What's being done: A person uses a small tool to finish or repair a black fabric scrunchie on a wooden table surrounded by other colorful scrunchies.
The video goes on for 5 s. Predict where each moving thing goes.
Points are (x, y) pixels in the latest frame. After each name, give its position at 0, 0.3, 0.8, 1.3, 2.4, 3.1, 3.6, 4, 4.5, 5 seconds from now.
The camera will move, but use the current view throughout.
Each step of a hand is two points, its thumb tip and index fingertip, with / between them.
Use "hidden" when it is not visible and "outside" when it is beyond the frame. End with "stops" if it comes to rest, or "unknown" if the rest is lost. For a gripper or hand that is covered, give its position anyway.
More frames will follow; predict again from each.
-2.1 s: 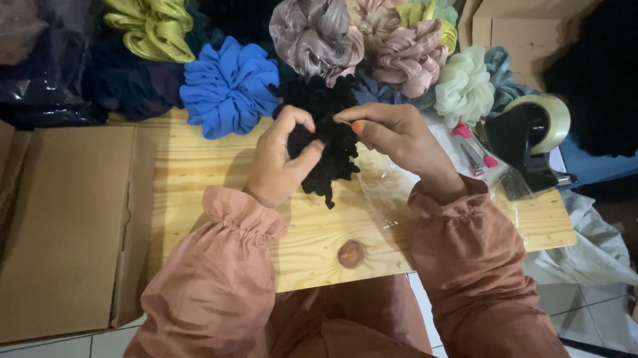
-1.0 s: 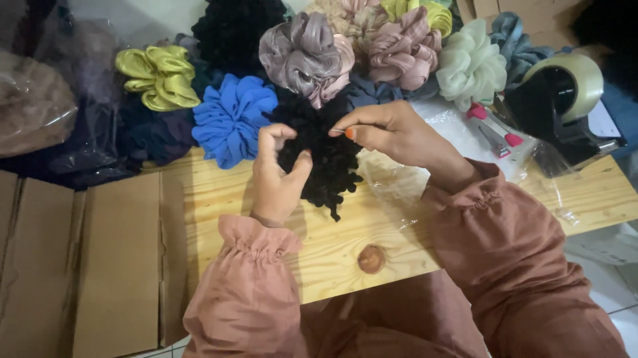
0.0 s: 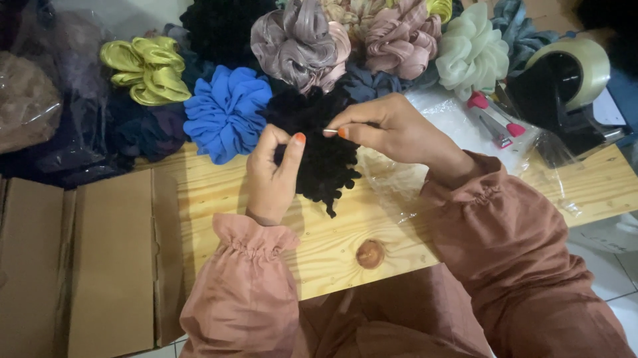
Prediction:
black ruffled scrunchie: (319, 149) (319, 148) (320, 148) (319, 145) (313, 140) (317, 141) (303, 123) (308, 132) (308, 133) (313, 138)
small metal tool: (332, 130) (343, 116) (335, 125) (336, 126) (329, 133) (335, 131) (334, 122) (330, 131) stops
left hand: (301, 140)/(294, 146) (309, 143)/(280, 117) (314, 156)/(304, 144) (308, 156)/(300, 144) (294, 134)/(287, 139) (289, 148)/(302, 130) (286, 147)/(295, 136) (291, 135)/(291, 149) (301, 144)/(277, 110) (311, 140)/(298, 154)
right hand: (340, 125)/(321, 127) (353, 118)/(330, 116) (346, 123)/(324, 122) (344, 123)/(323, 122) (342, 129)/(321, 129) (343, 132)/(321, 129) (344, 120)/(326, 121) (340, 125)/(319, 122) (341, 124)/(320, 122) (339, 129)/(321, 128)

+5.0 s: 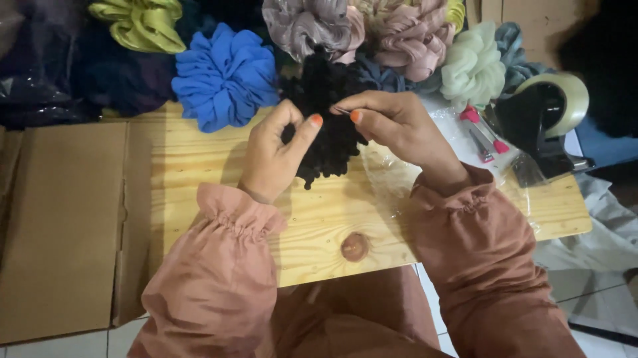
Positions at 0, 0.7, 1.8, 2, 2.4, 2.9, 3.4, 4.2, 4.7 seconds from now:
small metal tool: (345, 111) (345, 115) (349, 109) (337, 125) (352, 112) (368, 103) (347, 120) (354, 109) (351, 114)
left hand: (319, 121)/(302, 134) (306, 131)/(293, 124) (299, 123)/(296, 84) (301, 111)/(292, 84) (305, 132)/(290, 96) (301, 128)/(302, 90) (310, 122)/(284, 120) (307, 131)/(290, 119) (302, 109)/(286, 112)
right hand: (355, 114)/(335, 110) (354, 114)/(336, 115) (358, 111)/(339, 106) (350, 128)/(333, 118) (360, 112)/(342, 107) (375, 106)/(354, 89) (359, 124)/(341, 113) (363, 110)/(346, 107) (360, 112)/(340, 110)

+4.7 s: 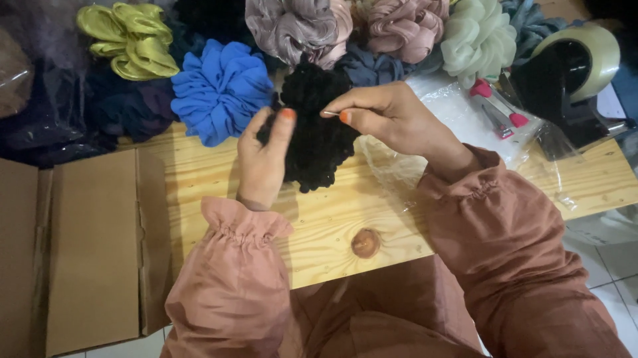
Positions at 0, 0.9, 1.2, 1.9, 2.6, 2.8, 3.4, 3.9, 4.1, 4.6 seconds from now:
black ruffled scrunchie: (315, 123) (314, 124) (314, 128) (310, 126) (310, 125) (309, 128) (300, 124) (309, 130) stops
small metal tool: (334, 113) (340, 103) (333, 117) (337, 119) (335, 112) (339, 111) (331, 118) (327, 130) (328, 139) (333, 115)
left hand: (291, 113)/(279, 117) (308, 128)/(293, 128) (310, 135)/(293, 100) (309, 132)/(294, 122) (318, 139)/(308, 137) (312, 138)/(321, 109) (306, 129)/(297, 92) (299, 115)/(287, 109) (305, 119)/(284, 114) (303, 139)/(291, 107)
right hand: (343, 110)/(322, 111) (352, 106)/(333, 105) (346, 119)/(325, 114) (350, 121)/(330, 115) (347, 111)/(324, 102) (349, 111)/(327, 104) (338, 116)/(321, 116) (340, 129)/(322, 120) (338, 139)/(321, 130) (343, 115)/(322, 110)

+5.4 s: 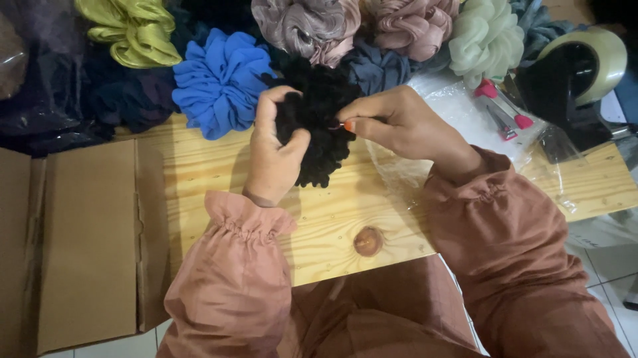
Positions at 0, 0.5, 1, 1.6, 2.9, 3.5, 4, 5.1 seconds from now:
black ruffled scrunchie: (313, 119) (316, 119) (314, 115) (312, 115) (312, 111) (307, 109) (309, 101) (313, 111)
small metal tool: (340, 125) (342, 114) (346, 106) (341, 120) (352, 98) (347, 102) (349, 96) (344, 115)
left hand: (299, 128)/(295, 93) (321, 140)/(330, 132) (308, 123)/(306, 123) (312, 119)/(287, 91) (322, 129)/(319, 126) (296, 119)/(295, 109) (295, 116)/(287, 111) (296, 127)/(262, 70)
right hand: (348, 119)/(333, 123) (353, 115)/(334, 110) (353, 104)/(333, 103) (350, 118)/(328, 109) (361, 99)/(343, 98) (358, 104)/(342, 104) (358, 96)/(338, 83) (355, 113)/(332, 99)

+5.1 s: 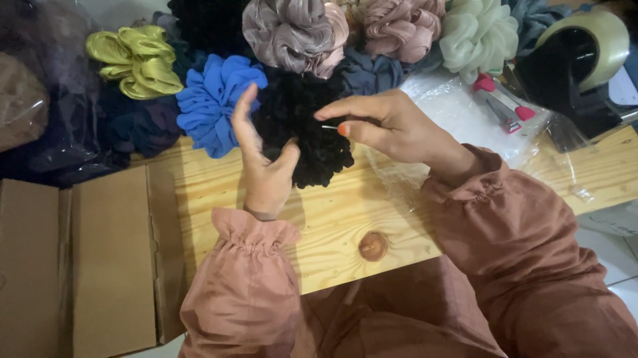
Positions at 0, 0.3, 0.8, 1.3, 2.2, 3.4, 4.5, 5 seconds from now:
black ruffled scrunchie: (303, 125) (309, 126) (306, 123) (309, 127) (305, 136) (310, 141) stops
small metal tool: (332, 127) (338, 118) (335, 125) (333, 119) (330, 128) (336, 126) (328, 141) (329, 130)
left hand: (291, 141)/(252, 92) (295, 146)/(294, 130) (310, 150)/(305, 144) (311, 145)/(296, 145) (292, 127)/(299, 137) (290, 137)/(278, 124) (320, 138)/(287, 111) (302, 135)/(284, 111)
right hand: (342, 124)/(318, 113) (345, 117)/(322, 111) (348, 122)/(325, 112) (344, 117)/(323, 119) (338, 127)/(318, 118) (350, 127)/(330, 120) (342, 138)/(317, 130) (332, 129)/(317, 130)

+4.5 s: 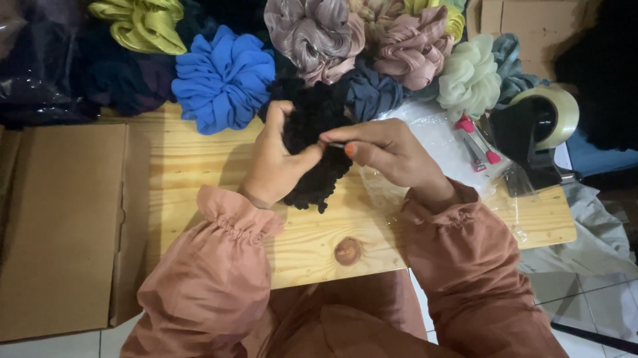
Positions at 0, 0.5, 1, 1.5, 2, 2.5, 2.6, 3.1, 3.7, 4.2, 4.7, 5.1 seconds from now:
black ruffled scrunchie: (313, 141) (314, 141) (315, 139) (313, 140) (316, 137) (316, 136) (317, 135) (316, 136) (315, 133) stops
small metal tool: (338, 145) (342, 135) (349, 130) (346, 133) (356, 133) (356, 127) (361, 117) (351, 131) (349, 133) (350, 136) (361, 132) (354, 136)
left hand: (323, 139)/(296, 106) (307, 132)/(294, 105) (301, 130)/(292, 100) (306, 129)/(292, 106) (300, 141)/(295, 111) (300, 138)/(296, 108) (300, 137)/(297, 108) (305, 144)/(302, 120) (301, 147)/(299, 117) (307, 149)/(303, 123) (317, 144)/(312, 116) (308, 146)/(303, 115)
right hand: (352, 145)/(329, 132) (346, 134)/(331, 132) (355, 133)/(340, 130) (351, 135)/(335, 131) (364, 136)/(344, 125) (364, 131)/(345, 122) (368, 124)/(348, 109) (362, 134)/(344, 128) (354, 132)/(340, 129) (358, 137)/(341, 129) (370, 135)/(350, 127) (360, 136)/(342, 132)

